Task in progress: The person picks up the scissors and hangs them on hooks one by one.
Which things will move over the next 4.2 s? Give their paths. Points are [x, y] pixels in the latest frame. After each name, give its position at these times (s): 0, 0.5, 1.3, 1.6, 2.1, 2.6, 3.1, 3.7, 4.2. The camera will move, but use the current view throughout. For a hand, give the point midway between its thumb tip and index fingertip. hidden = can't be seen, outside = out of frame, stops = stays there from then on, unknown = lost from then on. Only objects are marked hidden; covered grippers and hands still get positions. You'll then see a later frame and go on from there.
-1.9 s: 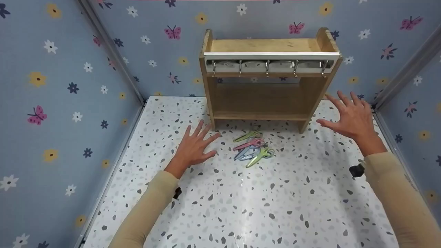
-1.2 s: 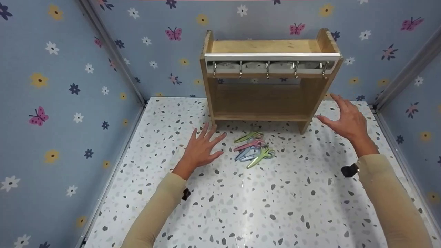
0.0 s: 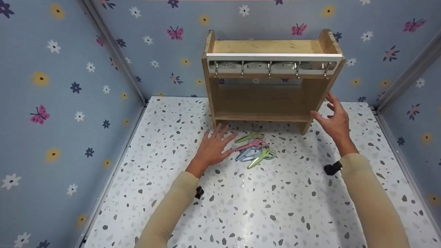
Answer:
left hand: [230, 138] [237, 139] [241, 141] stops

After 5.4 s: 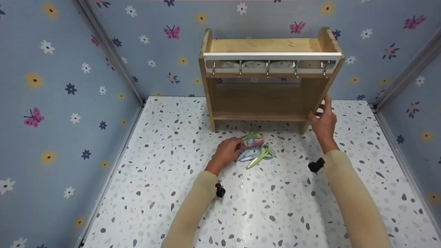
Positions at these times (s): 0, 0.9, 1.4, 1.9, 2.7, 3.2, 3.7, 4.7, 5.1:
pink scissors: [251, 145] [251, 144] [251, 144] [251, 141] [248, 136] [247, 131] [245, 124] [231, 109] [228, 106]
left hand: [239, 145] [238, 145] [239, 144] [237, 141] [234, 136] [233, 131] [230, 127] [218, 114] [215, 111]

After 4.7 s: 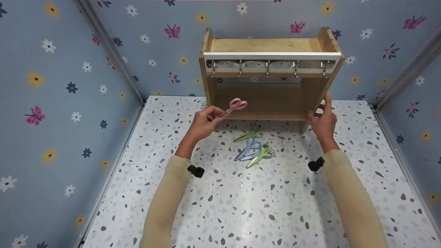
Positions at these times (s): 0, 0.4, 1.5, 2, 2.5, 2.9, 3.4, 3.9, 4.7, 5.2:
pink scissors: [231, 109] [228, 106] [218, 96] [216, 92] [215, 88] stops
left hand: [218, 114] [215, 110] [207, 103] stops

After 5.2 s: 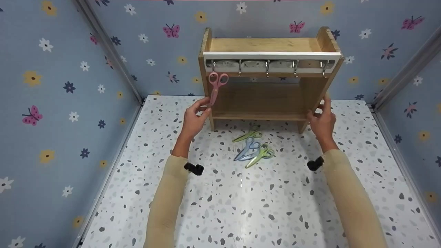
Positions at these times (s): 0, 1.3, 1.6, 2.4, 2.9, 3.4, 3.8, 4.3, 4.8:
left hand: [206, 100] [210, 111] [214, 114] [223, 121] [229, 125] [235, 129] [241, 131] [245, 138] [249, 144]

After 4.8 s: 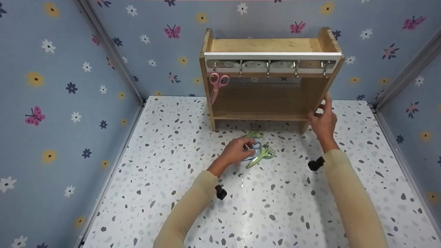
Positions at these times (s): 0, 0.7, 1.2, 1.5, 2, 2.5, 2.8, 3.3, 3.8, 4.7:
left hand: [250, 145] [252, 152] [252, 155] stops

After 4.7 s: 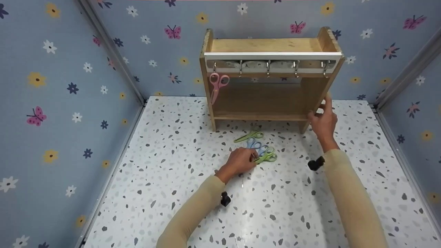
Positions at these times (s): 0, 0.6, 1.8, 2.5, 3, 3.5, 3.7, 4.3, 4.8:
light green scissors: [263, 158] [263, 158] [262, 154] [262, 150] [262, 146] [264, 142] [264, 141] [262, 135] [258, 129]
left hand: [252, 157] [252, 157] [251, 154] [251, 150] [251, 147] [253, 143] [252, 142] [250, 138] [246, 133]

